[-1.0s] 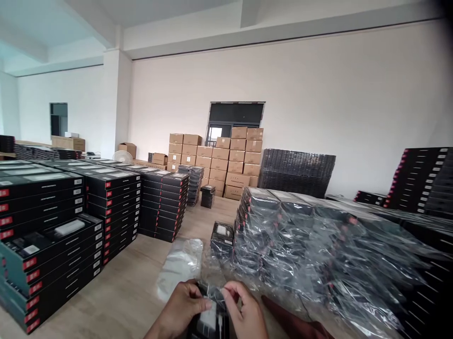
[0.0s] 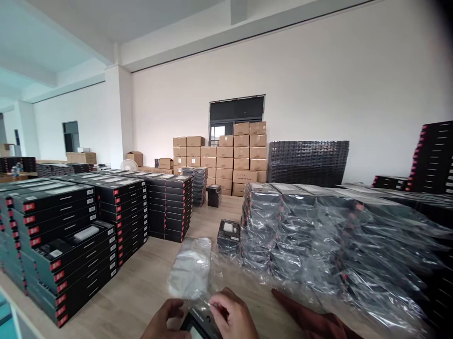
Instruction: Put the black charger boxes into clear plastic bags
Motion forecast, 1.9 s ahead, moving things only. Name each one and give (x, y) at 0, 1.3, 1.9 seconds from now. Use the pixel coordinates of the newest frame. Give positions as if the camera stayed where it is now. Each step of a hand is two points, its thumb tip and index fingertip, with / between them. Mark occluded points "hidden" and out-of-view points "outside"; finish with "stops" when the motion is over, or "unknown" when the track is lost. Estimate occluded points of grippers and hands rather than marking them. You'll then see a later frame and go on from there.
black charger box: (198, 328) (193, 318) (203, 300)
clear plastic bag: (201, 311) (197, 294) (203, 278)
left hand: (187, 337)/(185, 305) (182, 305)/(183, 293) (189, 282)/(186, 268)
right hand: (215, 303)/(209, 311) (217, 301)/(216, 309) (221, 289)/(222, 280)

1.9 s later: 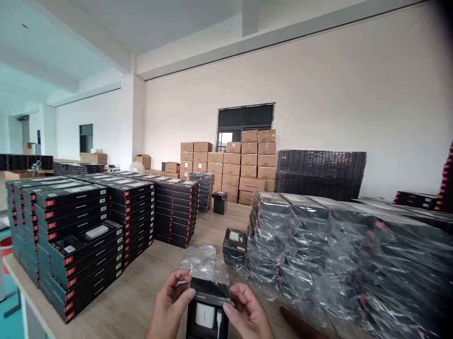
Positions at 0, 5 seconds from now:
black charger box: (207, 311) (237, 241)
black charger box: (88, 239) (226, 318)
clear plastic bag: (208, 287) (236, 247)
left hand: (194, 290)/(191, 276) (195, 329)/(203, 324)
right hand: (227, 301)/(228, 291) (242, 285)/(235, 295)

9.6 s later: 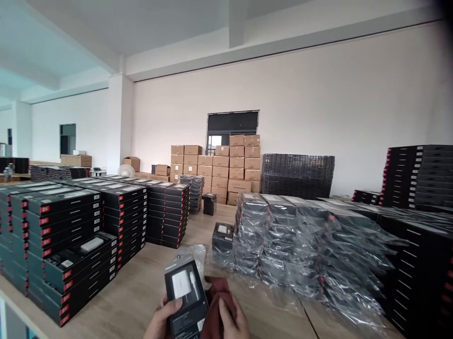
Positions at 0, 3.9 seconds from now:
black charger box: (186, 297) (188, 315)
dark red cloth: (218, 306) (274, 298)
left hand: (182, 298)/(187, 279) (185, 306)/(175, 319)

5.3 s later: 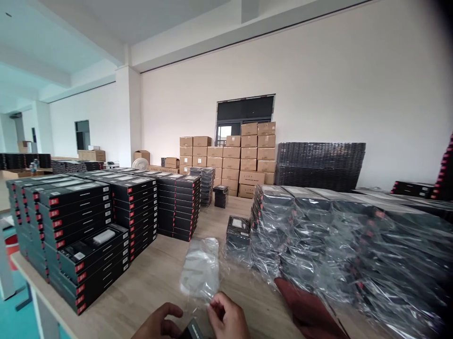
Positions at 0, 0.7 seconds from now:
left hand: outside/(183, 318) (184, 329)/(181, 302)

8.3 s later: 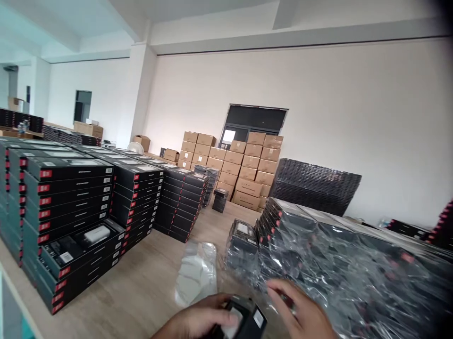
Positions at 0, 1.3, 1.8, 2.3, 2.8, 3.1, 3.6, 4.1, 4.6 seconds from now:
black charger box: (239, 320) (195, 327) (194, 338) outside outside outside outside outside outside
clear plastic bag: (197, 273) (204, 293) (204, 313) (204, 315) (208, 307) (209, 305) (200, 319) (204, 320) (204, 317)
left hand: (234, 316)/(241, 306) (198, 314)/(195, 324) (203, 319)/(191, 337) (205, 332)/(197, 337) (202, 326)/(192, 338) (197, 329)/(194, 314) outside/(182, 338) outside/(173, 322) outside/(185, 316)
right hand: (270, 291)/(265, 289) (215, 307)/(212, 322) (203, 333)/(204, 335) (208, 321)/(202, 337) (218, 312)/(214, 308) (230, 308)/(222, 307) (207, 320)/(201, 326) (209, 318)/(204, 332) (220, 323)/(213, 321)

